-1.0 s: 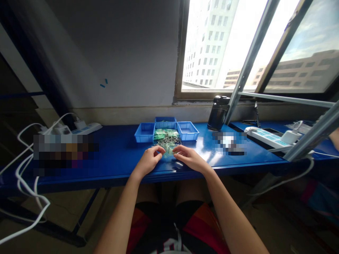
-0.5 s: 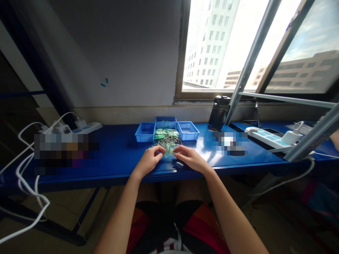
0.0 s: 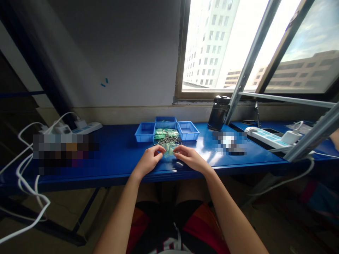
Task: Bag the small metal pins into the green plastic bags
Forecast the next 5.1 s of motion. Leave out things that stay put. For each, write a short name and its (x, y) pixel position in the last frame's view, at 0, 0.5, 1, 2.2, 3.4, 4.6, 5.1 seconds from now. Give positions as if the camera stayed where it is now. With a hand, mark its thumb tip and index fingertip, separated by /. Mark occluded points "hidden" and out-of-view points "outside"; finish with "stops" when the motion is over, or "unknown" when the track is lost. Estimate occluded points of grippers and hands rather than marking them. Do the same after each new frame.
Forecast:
small translucent green plastic bag: (169, 150) (170, 150) (170, 150) (170, 153) (172, 156) (164, 125) (164, 125)
right hand: (176, 155)/(173, 154) (176, 155)/(174, 150) (176, 155)/(174, 151) (177, 154)/(176, 152) (176, 153)/(176, 153) (165, 138)/(167, 138) (172, 136)/(171, 135)

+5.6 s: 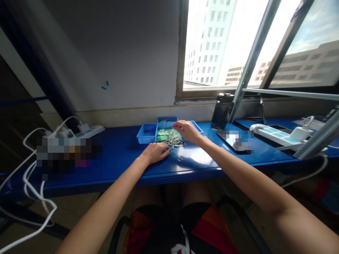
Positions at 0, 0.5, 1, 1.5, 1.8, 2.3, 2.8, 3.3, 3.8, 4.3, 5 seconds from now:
small translucent green plastic bag: (174, 133) (176, 148) (174, 146) (173, 147) (172, 147) (172, 145) (172, 145) (172, 144) (172, 145) (172, 145) (172, 148)
right hand: (175, 128)/(172, 129) (179, 142)/(175, 143) (177, 142)/(174, 141) (173, 150)/(174, 147) (173, 148)/(174, 147) (175, 148)/(175, 146) (174, 148)/(176, 148) (175, 146)/(176, 145) (176, 146)/(182, 150) (175, 148)/(181, 151) (175, 151)/(175, 148)

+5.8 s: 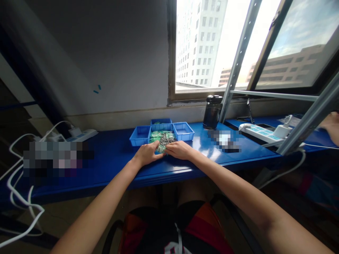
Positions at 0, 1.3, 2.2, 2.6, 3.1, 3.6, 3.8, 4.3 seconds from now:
right hand: (166, 151)/(170, 153) (166, 151)/(164, 141) (166, 150)/(164, 141) (166, 149)/(164, 141) (166, 149)/(165, 142) (166, 148)/(165, 143) (166, 149)/(163, 141) (167, 147)/(162, 142)

